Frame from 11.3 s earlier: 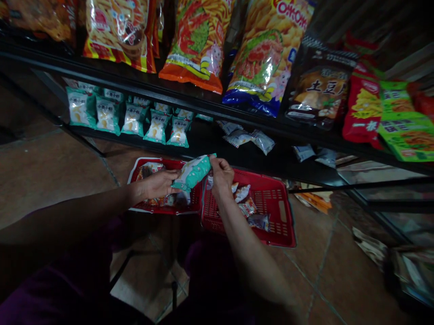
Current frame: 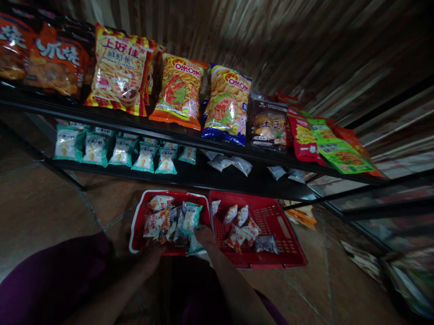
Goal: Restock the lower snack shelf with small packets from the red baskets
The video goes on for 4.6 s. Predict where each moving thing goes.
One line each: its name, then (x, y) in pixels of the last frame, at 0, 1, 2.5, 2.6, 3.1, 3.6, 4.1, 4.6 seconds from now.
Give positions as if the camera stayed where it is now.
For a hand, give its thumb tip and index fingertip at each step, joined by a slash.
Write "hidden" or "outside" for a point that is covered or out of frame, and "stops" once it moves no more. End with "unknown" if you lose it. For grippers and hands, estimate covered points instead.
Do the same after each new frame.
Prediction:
teal and white snack packet: (191, 218) (191, 218) (195, 214) (196, 217) (193, 211) (182, 211) (187, 204) (195, 205)
teal and white snack packet: hidden (189, 249) (202, 246) (207, 256) (212, 258) (200, 245) (199, 231) (188, 215)

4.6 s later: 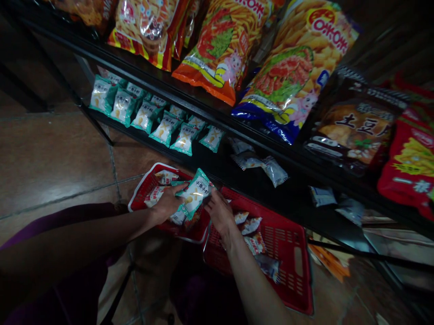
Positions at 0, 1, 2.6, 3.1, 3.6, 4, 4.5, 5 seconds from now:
teal and white snack packet: (195, 194) (207, 195) (214, 208) (210, 204) (203, 206) (191, 178) (193, 186) (193, 186)
left hand: (185, 199)/(188, 185) (188, 196)/(191, 193) (206, 213)/(204, 217) (200, 216)/(200, 215) (206, 200)/(206, 197) (190, 176)/(192, 172) (188, 173)/(196, 176) (188, 167)/(187, 162)
right hand: (211, 188)/(209, 189) (226, 186)/(228, 186) (220, 187)/(223, 188) (221, 186)/(223, 186) (215, 183)/(216, 185) (203, 195)/(206, 196) (198, 200)/(204, 205) (199, 207)/(201, 200)

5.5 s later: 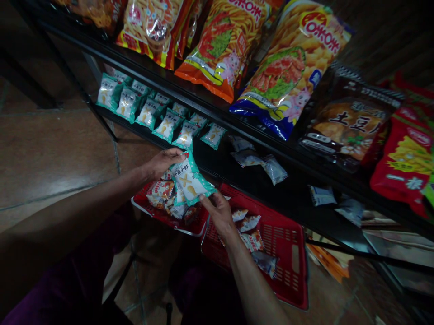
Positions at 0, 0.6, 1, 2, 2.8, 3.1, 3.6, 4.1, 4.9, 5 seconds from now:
teal and white snack packet: (190, 179) (197, 180) (203, 181) (202, 173) (203, 178) (203, 178) (199, 179) (195, 180) (202, 194) (204, 194)
left hand: (186, 159)/(183, 159) (192, 159)/(189, 158) (192, 158)/(192, 162) (198, 172)/(201, 163) (197, 175)/(193, 169) (197, 168)/(197, 171) (198, 160)/(209, 171) (195, 159)/(204, 170) (207, 181)/(212, 185) (208, 188)/(212, 186)
right hand: (200, 196)/(201, 192) (218, 186)/(217, 191) (223, 187)/(223, 194) (216, 187)/(215, 189) (202, 193)/(216, 178) (201, 195)/(205, 179) (199, 200)/(190, 186) (198, 200)/(193, 189) (224, 183)/(226, 186) (226, 182)/(228, 185)

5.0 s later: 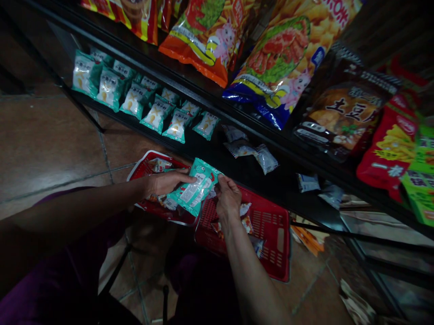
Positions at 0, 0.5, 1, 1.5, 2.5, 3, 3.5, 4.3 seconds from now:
teal and white snack packet: (196, 187) (195, 186) (195, 175) (202, 174) (206, 169) (207, 169) (202, 169) (200, 171)
left hand: (200, 181)/(205, 179) (201, 180)/(203, 177) (197, 167)/(202, 170) (201, 170)/(208, 175) (199, 176)/(204, 173) (202, 181)/(207, 173) (202, 171)/(203, 165) (201, 174)/(200, 166)
right hand: (219, 174)/(220, 177) (221, 172)/(220, 177) (204, 180)/(203, 178) (211, 181)/(213, 179) (209, 184)/(214, 180) (214, 184)/(215, 179) (208, 184)/(209, 181) (208, 186)/(213, 170)

